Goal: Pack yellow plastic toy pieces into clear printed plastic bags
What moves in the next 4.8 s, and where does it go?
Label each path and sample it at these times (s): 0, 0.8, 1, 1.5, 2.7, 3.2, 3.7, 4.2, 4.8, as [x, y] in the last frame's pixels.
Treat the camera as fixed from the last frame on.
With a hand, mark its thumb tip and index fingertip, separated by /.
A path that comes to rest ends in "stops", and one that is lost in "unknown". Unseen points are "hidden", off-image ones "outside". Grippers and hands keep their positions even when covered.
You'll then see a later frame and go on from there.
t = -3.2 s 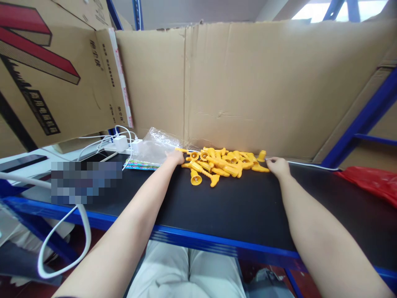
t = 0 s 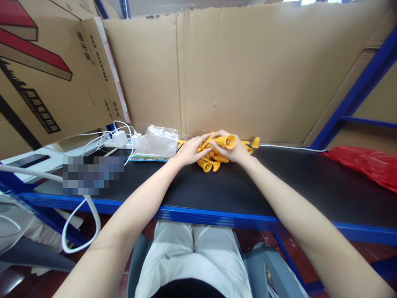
yellow T-handled toy piece with metal screw: [212, 141] [200, 137] [199, 137] [199, 138] [196, 140] [186, 138] [183, 135] [176, 132] [167, 129]
yellow plastic cap: [230, 142] [218, 134] [217, 140] [218, 147] [223, 141] [269, 144] [269, 148] [264, 143] [264, 143]
left hand: [209, 149]/[211, 135] [197, 141]/[197, 136] [194, 141]/[195, 134] [199, 145]/[202, 137] [197, 145]/[197, 138] [186, 142]/[190, 138] [183, 140]/[187, 135] [180, 139]/[181, 132] [173, 131]/[172, 127]
right hand: [212, 144]/[212, 140] [215, 139]/[213, 138] [216, 138]/[215, 143] [215, 150]/[216, 148] [222, 143]/[220, 139] [265, 145]/[271, 140] [265, 154]/[267, 154] [260, 153]/[262, 151] [258, 152]/[261, 150]

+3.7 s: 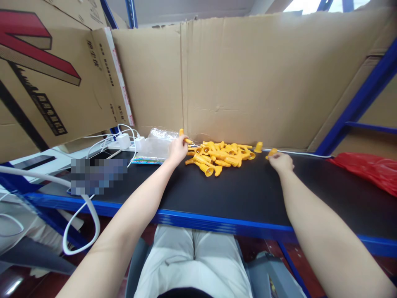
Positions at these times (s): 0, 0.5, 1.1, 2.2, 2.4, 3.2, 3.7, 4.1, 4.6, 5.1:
yellow T-handled toy piece with metal screw: [185, 138] [178, 136] [169, 132] [186, 144] [189, 146] [187, 145] [187, 145] [187, 145] [187, 145] hidden
yellow T-handled toy piece with metal screw: hidden hidden hidden [246, 148] [246, 148] [246, 148] [246, 148] [247, 147] [249, 142] [231, 122]
left hand: [185, 143]/[189, 139] [182, 142]/[184, 136] [176, 134]/[175, 131] unknown
right hand: [268, 158]/[270, 159] [263, 158]/[265, 156] [261, 156]/[264, 155] [261, 157]/[263, 155] [261, 157]/[262, 155] [246, 152]/[248, 154] [247, 152]/[252, 153] [252, 150]/[254, 151] [252, 148]/[255, 149] [240, 136]/[242, 125]

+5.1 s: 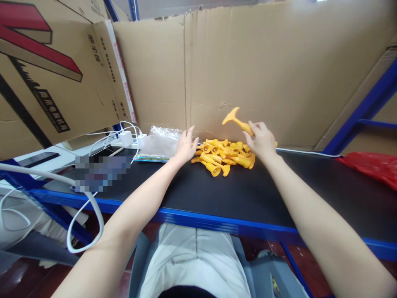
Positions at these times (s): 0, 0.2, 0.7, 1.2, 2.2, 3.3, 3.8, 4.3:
yellow T-handled toy piece with metal screw: [236, 119] [204, 134] [205, 141] [206, 142] [200, 137] [188, 135] stops
yellow plastic cap: [249, 130] [220, 136] [219, 143] [220, 143] [265, 125] [269, 149] hidden hidden
left hand: [200, 138]/[195, 129] [207, 142]/[207, 130] [207, 147]/[207, 140] [207, 148]/[208, 141] [199, 143]/[197, 142] [189, 140]/[192, 136] stops
right hand: [245, 134]/[247, 123] [226, 140]/[220, 131] [220, 145]/[219, 141] [221, 147]/[219, 144] [260, 127]/[265, 122] [268, 158]/[269, 158] unknown

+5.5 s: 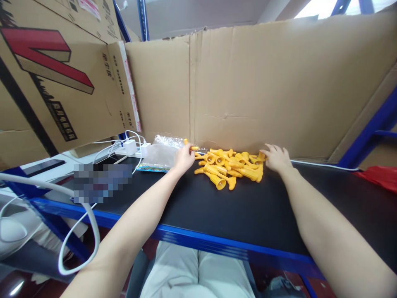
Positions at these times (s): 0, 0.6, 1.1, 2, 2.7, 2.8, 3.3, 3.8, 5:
yellow T-handled toy piece with metal screw: [191, 147] [191, 147] [190, 148] [186, 146] [179, 143] [180, 143] [190, 145] [192, 153] [192, 153]
left hand: [192, 152]/[195, 148] [192, 152]/[195, 149] [190, 152]/[193, 148] [187, 152]/[191, 147] [185, 148]/[185, 143] [186, 149]/[186, 144] [192, 156]/[194, 149] [197, 163]/[197, 158] [198, 162]/[206, 157]
right hand: [267, 159]/[261, 151] [265, 152]/[266, 152] [279, 149]/[277, 147] [289, 158]/[287, 153] [282, 169]/[282, 167] [281, 171]/[281, 168] [275, 170]/[273, 167] [274, 170]/[272, 167] [216, 165]/[209, 160]

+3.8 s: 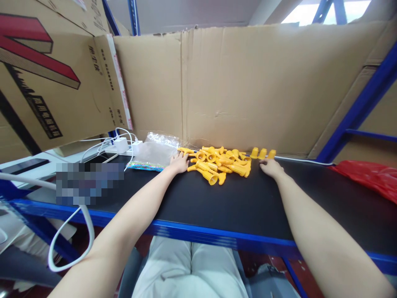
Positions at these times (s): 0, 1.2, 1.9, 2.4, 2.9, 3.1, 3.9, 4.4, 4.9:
left hand: [190, 160]/[189, 155] [190, 159]/[197, 154] [190, 159]/[202, 152] [192, 157]/[203, 153] [195, 154]/[198, 147] [193, 153]/[196, 148] [196, 155]/[197, 151] stops
right hand: [261, 166]/[259, 163] [207, 161]/[201, 157] [209, 158]/[201, 154] [207, 157]/[206, 151] [211, 155]/[207, 148] [212, 156]/[209, 150] stops

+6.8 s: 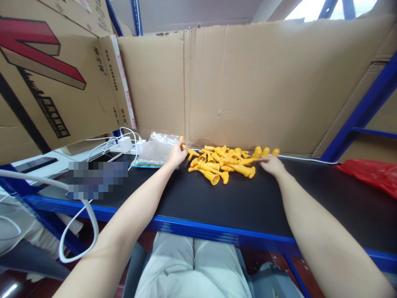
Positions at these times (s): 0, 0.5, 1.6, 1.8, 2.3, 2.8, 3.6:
left hand: [185, 149]/[186, 145] [187, 146]/[188, 144] [193, 159]/[193, 153] [192, 161]/[192, 153] [189, 158]/[190, 154] [191, 158]/[192, 153] [189, 152]/[192, 146]

